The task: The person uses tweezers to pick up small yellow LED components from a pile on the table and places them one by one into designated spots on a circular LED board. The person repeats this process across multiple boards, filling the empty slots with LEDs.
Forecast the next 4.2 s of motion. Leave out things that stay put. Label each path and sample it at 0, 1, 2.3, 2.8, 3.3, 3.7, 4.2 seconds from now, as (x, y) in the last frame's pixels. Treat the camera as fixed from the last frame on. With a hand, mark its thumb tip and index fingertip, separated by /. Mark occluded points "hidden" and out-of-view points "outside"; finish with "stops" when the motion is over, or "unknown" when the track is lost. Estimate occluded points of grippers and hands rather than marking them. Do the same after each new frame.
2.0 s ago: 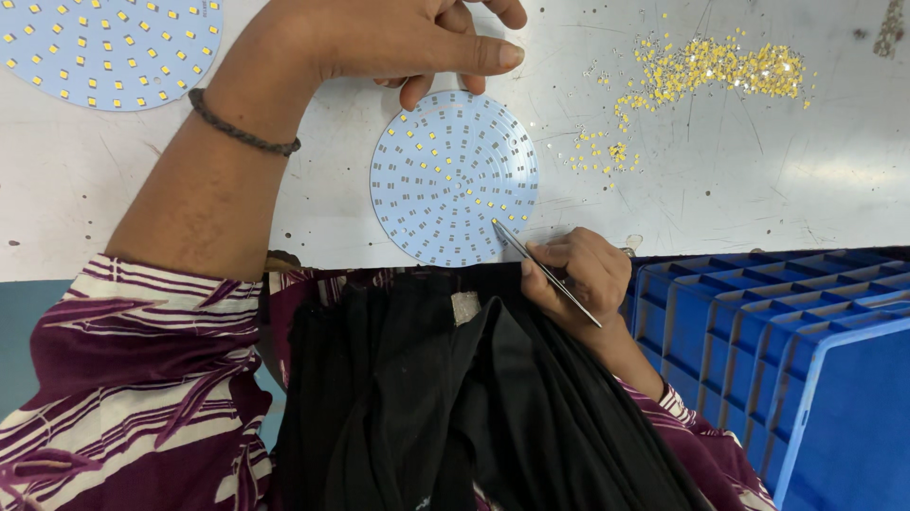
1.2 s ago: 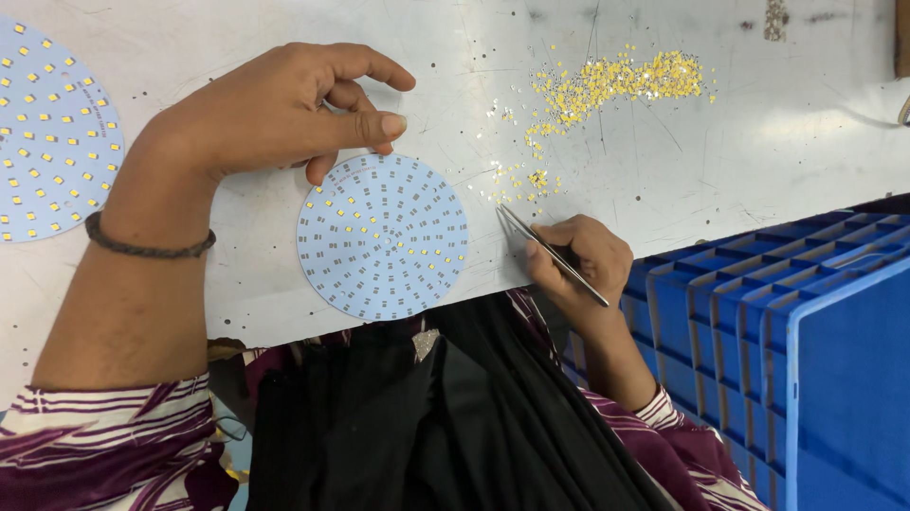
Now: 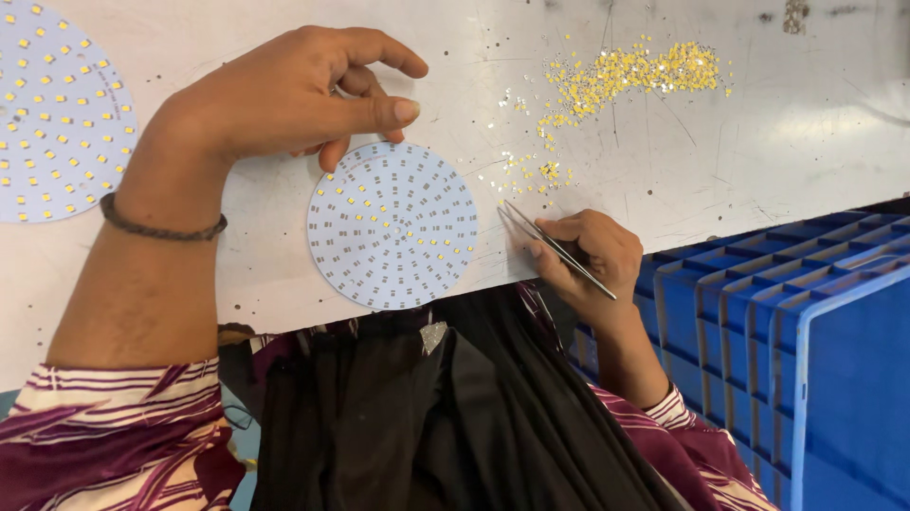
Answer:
metal tweezers: (559, 251) (485, 305) (580, 238) (536, 244) (411, 237) (415, 239) (601, 219)
right hand: (528, 240)/(547, 228) (461, 287)/(477, 279) (553, 224)/(572, 214) (504, 232)/(513, 222) (385, 235)/(387, 220) (389, 238)/(390, 224) (578, 202)/(580, 198)

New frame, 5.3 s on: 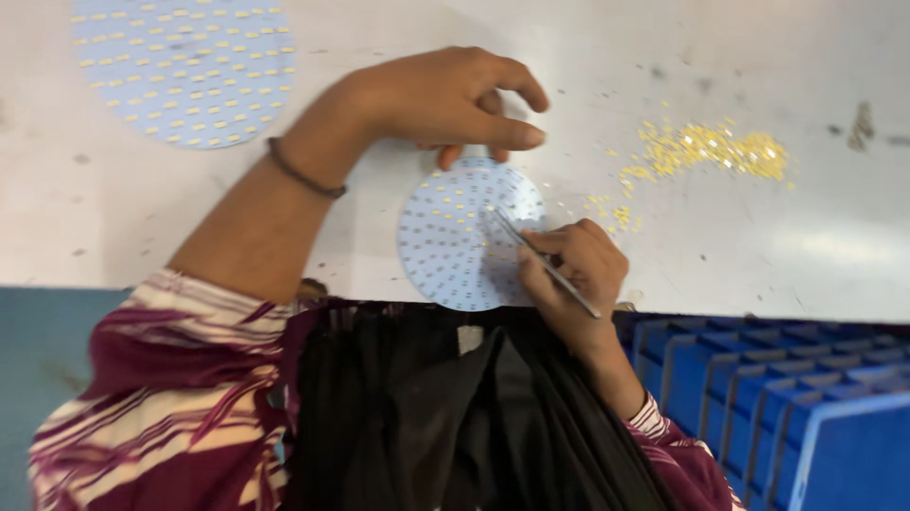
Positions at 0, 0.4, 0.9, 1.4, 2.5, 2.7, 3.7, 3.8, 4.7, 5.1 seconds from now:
metal tweezers: (547, 264) (481, 246) (507, 254) (630, 274) (491, 241) (469, 234) (620, 279) (605, 278) (601, 273) (598, 271)
right hand: (526, 248)/(542, 253) (456, 236)/(466, 226) (483, 242)/(489, 230) (616, 254)/(621, 250) (469, 234)/(477, 221) (443, 228)/(452, 216) (601, 265)/(608, 257) (587, 266)/(596, 256) (572, 265)/(587, 249) (569, 259)/(578, 247)

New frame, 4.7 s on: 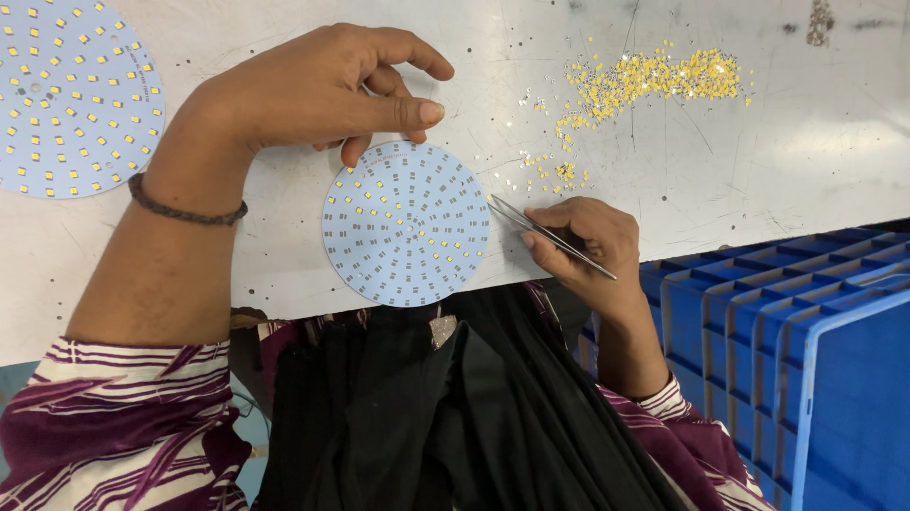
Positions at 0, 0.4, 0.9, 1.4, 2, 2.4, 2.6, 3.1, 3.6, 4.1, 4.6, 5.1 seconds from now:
metal tweezers: (555, 238) (551, 237) (447, 229) (456, 231) (548, 222) (591, 221) (591, 230) (587, 230) (451, 236) (443, 241) (594, 232) (581, 227)
left hand: (438, 120)/(442, 76) (427, 115)/(430, 68) (423, 120)/(426, 67) (424, 119)/(424, 73) (420, 122)/(426, 76) (431, 116)/(443, 80) (441, 120)/(441, 83) (433, 120)/(441, 77) (420, 115)/(424, 63) (419, 116)/(423, 69) (427, 119)/(437, 82) (433, 118)/(439, 80)
right hand: (523, 235)/(535, 216) (519, 230)/(525, 215) (424, 243)/(424, 220) (432, 243)/(435, 222) (515, 209)/(531, 202) (574, 211)/(578, 204) (569, 214)/(574, 209) (561, 219)/(573, 212) (427, 241)/(432, 226) (422, 243)/(434, 230) (577, 214)/(582, 210) (559, 208)/(572, 203)

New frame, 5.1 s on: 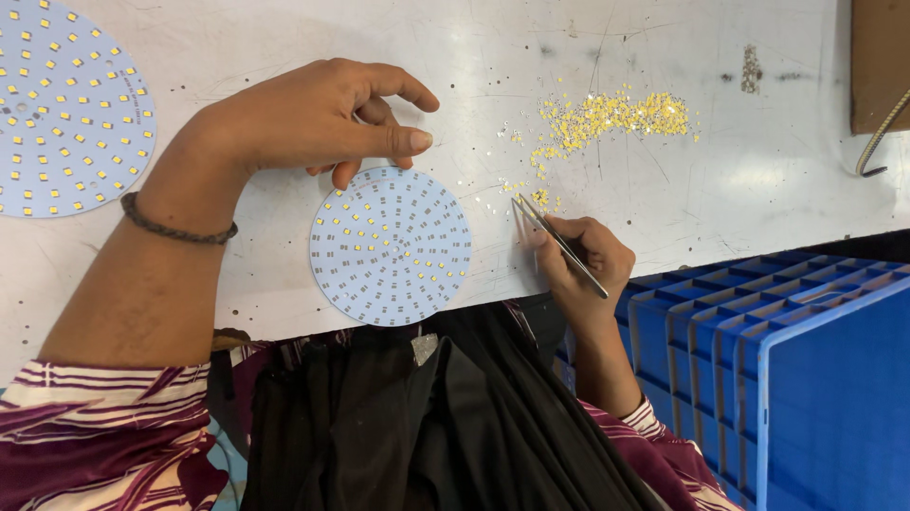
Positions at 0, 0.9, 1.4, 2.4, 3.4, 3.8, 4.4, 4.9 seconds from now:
metal tweezers: (562, 247) (430, 263) (404, 247) (574, 227) (409, 247) (452, 240) (568, 233) (565, 232)
left hand: (423, 145)/(426, 108) (410, 138)/(410, 96) (413, 141)/(413, 101) (432, 140)/(432, 101) (408, 135)/(411, 92) (409, 132)/(409, 86) (433, 143)/(429, 107) (433, 147)/(429, 109)
right hand: (540, 229)/(552, 224) (409, 248)/(419, 244) (376, 235)/(392, 227) (553, 210)/(561, 205) (383, 257)/(381, 235) (426, 242)/(425, 221) (549, 221)/(557, 214) (543, 220)/(553, 211)

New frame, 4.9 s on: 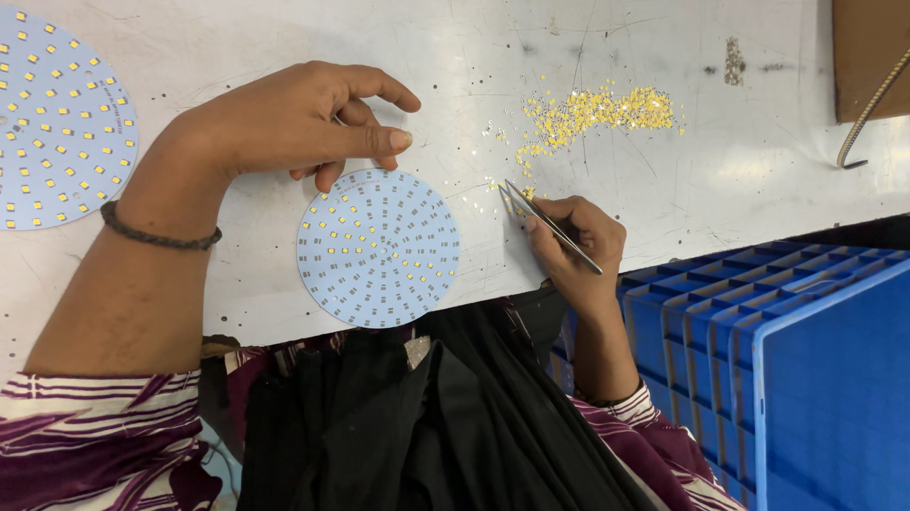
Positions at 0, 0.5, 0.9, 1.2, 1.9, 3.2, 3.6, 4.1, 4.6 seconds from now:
metal tweezers: (552, 227) (550, 231) (443, 256) (373, 251) (510, 213) (551, 229) (395, 243) (368, 246) (470, 202)
left hand: (410, 144)/(408, 107) (405, 151)/(401, 109) (388, 137)/(390, 92) (382, 137)/(388, 95) (384, 141)/(389, 99) (400, 141)/(408, 102) (391, 134)/(396, 88) stops
right hand: (529, 216)/(539, 206) (528, 222)/(539, 210) (419, 255)/(421, 238) (344, 257)/(347, 239) (481, 201)/(483, 194) (521, 219)/(532, 206) (370, 254)/(367, 232) (341, 259)/(341, 236) (429, 201)/(433, 186)

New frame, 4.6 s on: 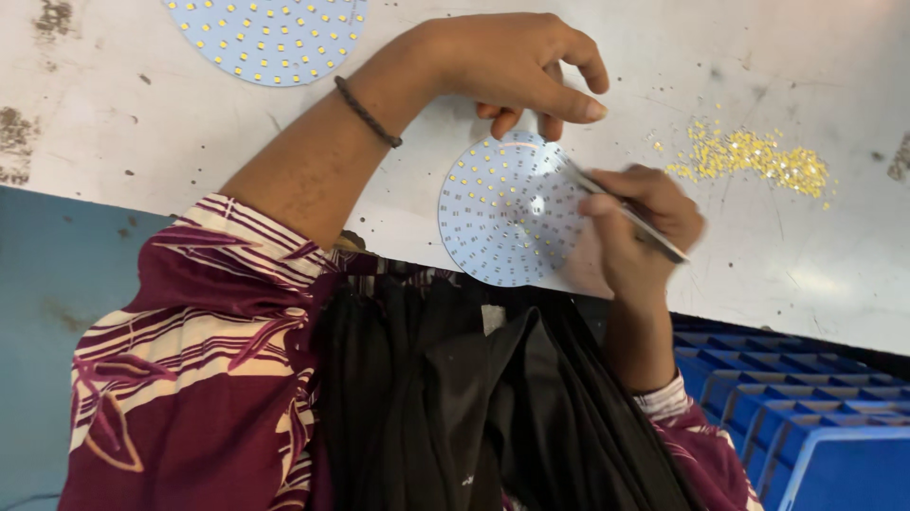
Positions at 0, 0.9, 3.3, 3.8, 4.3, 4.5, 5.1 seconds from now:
metal tweezers: (626, 210) (695, 239) (599, 334) (619, 332) (619, 316) (649, 301) (648, 303)
partly filled round LED board: (510, 209) (550, 159) (536, 184) stops
left hand: (591, 117)/(590, 83) (496, 61)/(541, 73) unknown
right hand: (587, 195)/(594, 184) (717, 252)/(693, 257) (580, 312)/(602, 318) (594, 309)/(612, 312) (594, 298)/(612, 297) (618, 285)/(633, 283) (622, 283)/(641, 278)

